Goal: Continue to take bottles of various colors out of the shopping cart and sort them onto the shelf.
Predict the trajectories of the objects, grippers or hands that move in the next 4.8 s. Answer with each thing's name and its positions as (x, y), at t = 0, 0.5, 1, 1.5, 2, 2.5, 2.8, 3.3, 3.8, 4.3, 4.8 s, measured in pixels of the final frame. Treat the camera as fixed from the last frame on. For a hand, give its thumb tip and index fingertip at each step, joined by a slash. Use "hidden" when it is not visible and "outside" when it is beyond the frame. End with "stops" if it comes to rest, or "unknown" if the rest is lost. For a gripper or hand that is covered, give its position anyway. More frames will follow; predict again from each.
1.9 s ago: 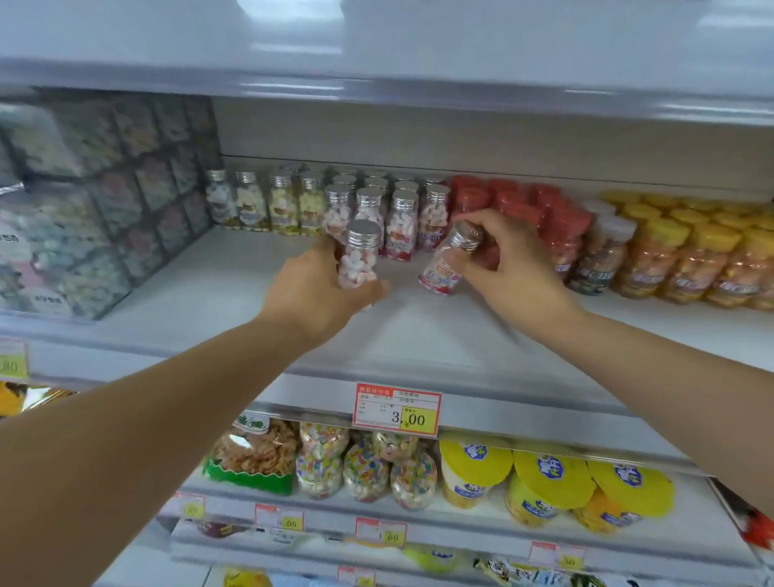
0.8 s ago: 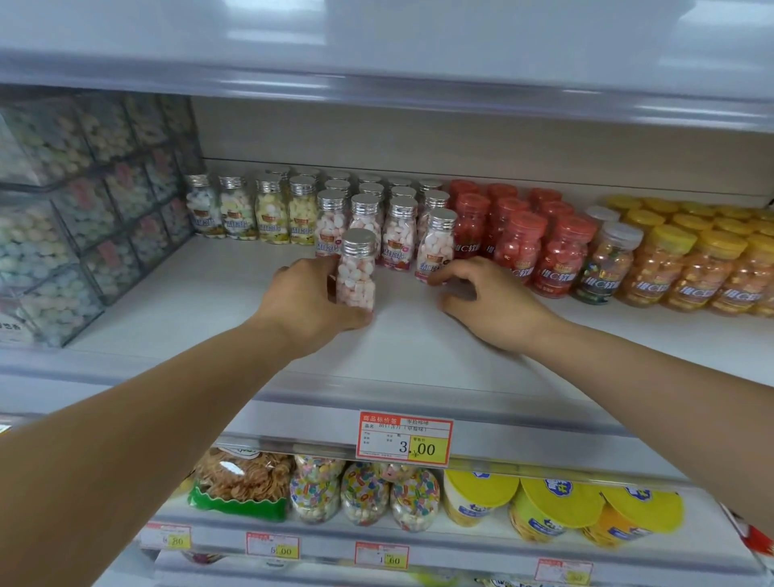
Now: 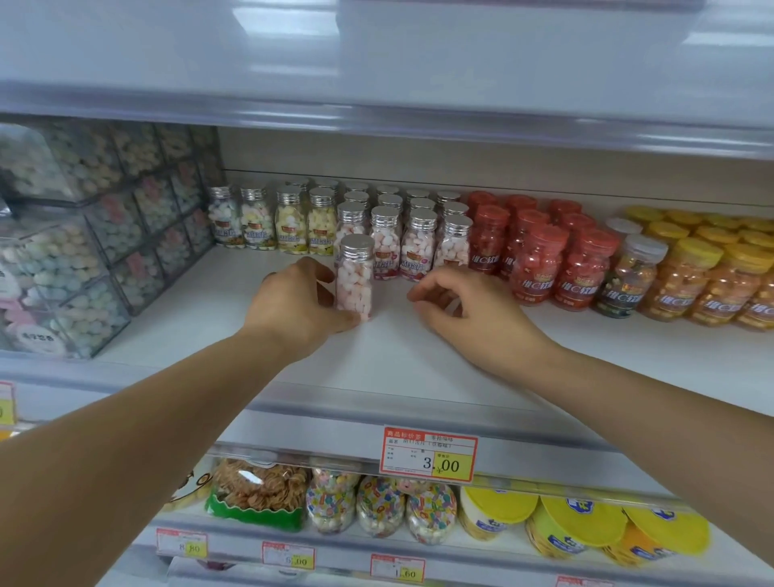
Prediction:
silver-capped bottle of pink candies: (354, 278) (357, 275) (365, 275) (374, 277) (351, 255) (350, 255) stops
left hand: (362, 313)/(335, 281) (324, 318)/(320, 300) (329, 308)/(349, 281) (318, 327)/(323, 288) (319, 327)/(324, 289) (314, 317)/(321, 282) (285, 361)/(306, 337) outside outside outside outside
right hand: (416, 303)/(409, 300) (373, 317)/(360, 317) (361, 306)/(361, 270) (382, 324)/(392, 304) (355, 306)/(339, 276) (363, 309)/(350, 290) (376, 318)/(354, 306) outside outside outside outside

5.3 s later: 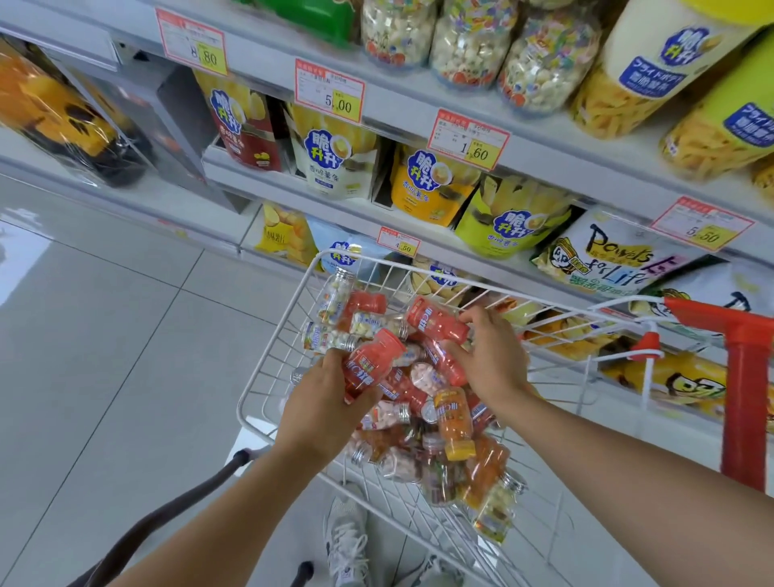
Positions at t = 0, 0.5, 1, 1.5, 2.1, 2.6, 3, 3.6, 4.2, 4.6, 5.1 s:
red candy bottle with red cap: (371, 362) (628, 109) hidden hidden hidden hidden hidden hidden hidden hidden hidden
red candy bottle with red cap: (438, 322) (727, 170) hidden hidden hidden hidden hidden hidden hidden hidden hidden
left hand: (380, 379)/(354, 359) (609, 206)/(569, 155) unknown
right hand: (442, 338)/(461, 320) (756, 171)/(761, 113) unknown

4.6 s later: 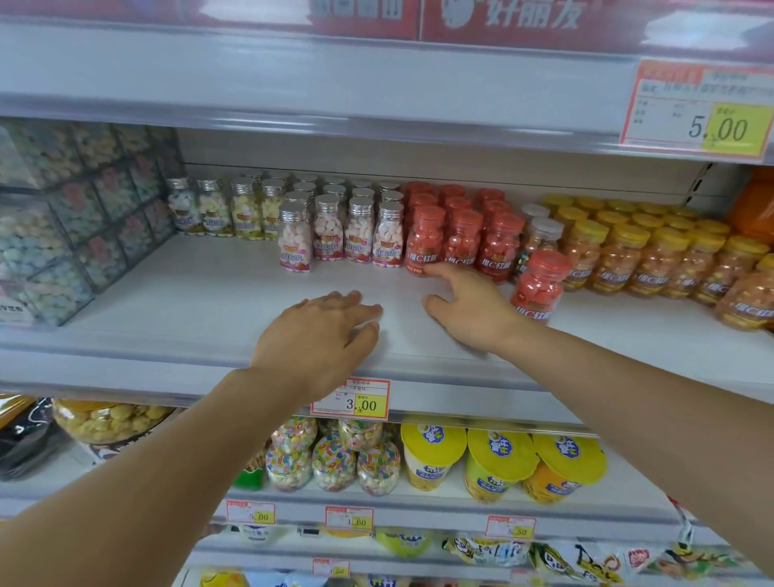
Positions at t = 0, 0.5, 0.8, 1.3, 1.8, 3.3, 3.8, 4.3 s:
red candy bottle with red cap: (539, 287) (539, 287) (521, 287) (431, 262) stops
left hand: (374, 319)/(386, 297) (436, 327)/(433, 303) (434, 328)/(432, 302) (426, 326)/(430, 304) (421, 353)/(398, 305) outside outside outside
right hand: (423, 295)/(417, 264) (577, 306)/(556, 317) (531, 324)/(504, 319) (443, 314)/(416, 303) (436, 312)/(412, 291) (324, 576)/(303, 582) outside outside

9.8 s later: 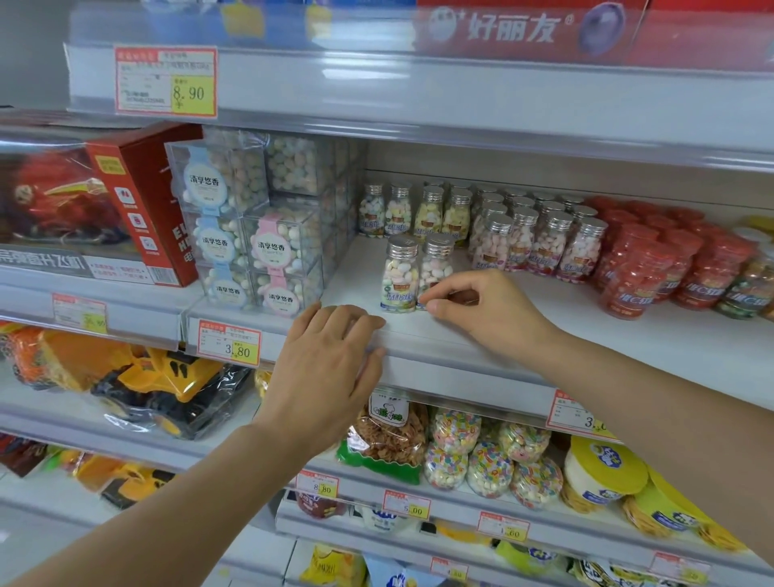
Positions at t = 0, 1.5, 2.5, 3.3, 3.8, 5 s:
silver-capped bottle of pastel candies: (400, 275) (400, 275) (364, 221) stops
silver-capped bottle of pastel candies: (435, 271) (403, 223) (403, 223) (403, 223) (403, 223) (395, 221)
left hand: (379, 342)/(379, 331) (375, 335)/(372, 324) (369, 337)/(366, 327) (323, 367)/(325, 309) (326, 367)/(321, 313) (379, 341)/(380, 322)
right hand: (425, 303)/(418, 299) (422, 271)/(408, 265) (359, 263)/(354, 232) (360, 262)/(356, 231) (364, 260)/(359, 235) (407, 256)/(395, 242)

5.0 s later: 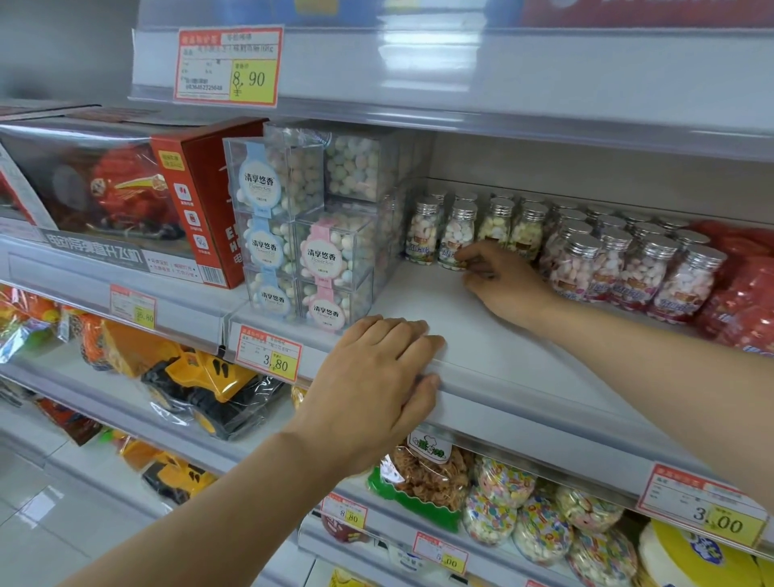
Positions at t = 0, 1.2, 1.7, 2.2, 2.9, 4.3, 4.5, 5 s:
silver-capped bottle of pastel candies: hidden hidden outside outside outside (435, 569) (484, 425) (493, 312)
silver-capped bottle of pastel candies: hidden hidden outside outside outside outside (624, 452) (614, 319)
left hand: (430, 371)/(432, 348) (438, 573)/(441, 541) outside outside outside (421, 537)/(430, 507) (477, 404)/(490, 415) (502, 307)/(490, 296)
right hand: (466, 274)/(453, 257) (541, 557)/(509, 551) outside outside outside outside/(539, 564) (651, 437)/(641, 391) (621, 306)/(619, 262)

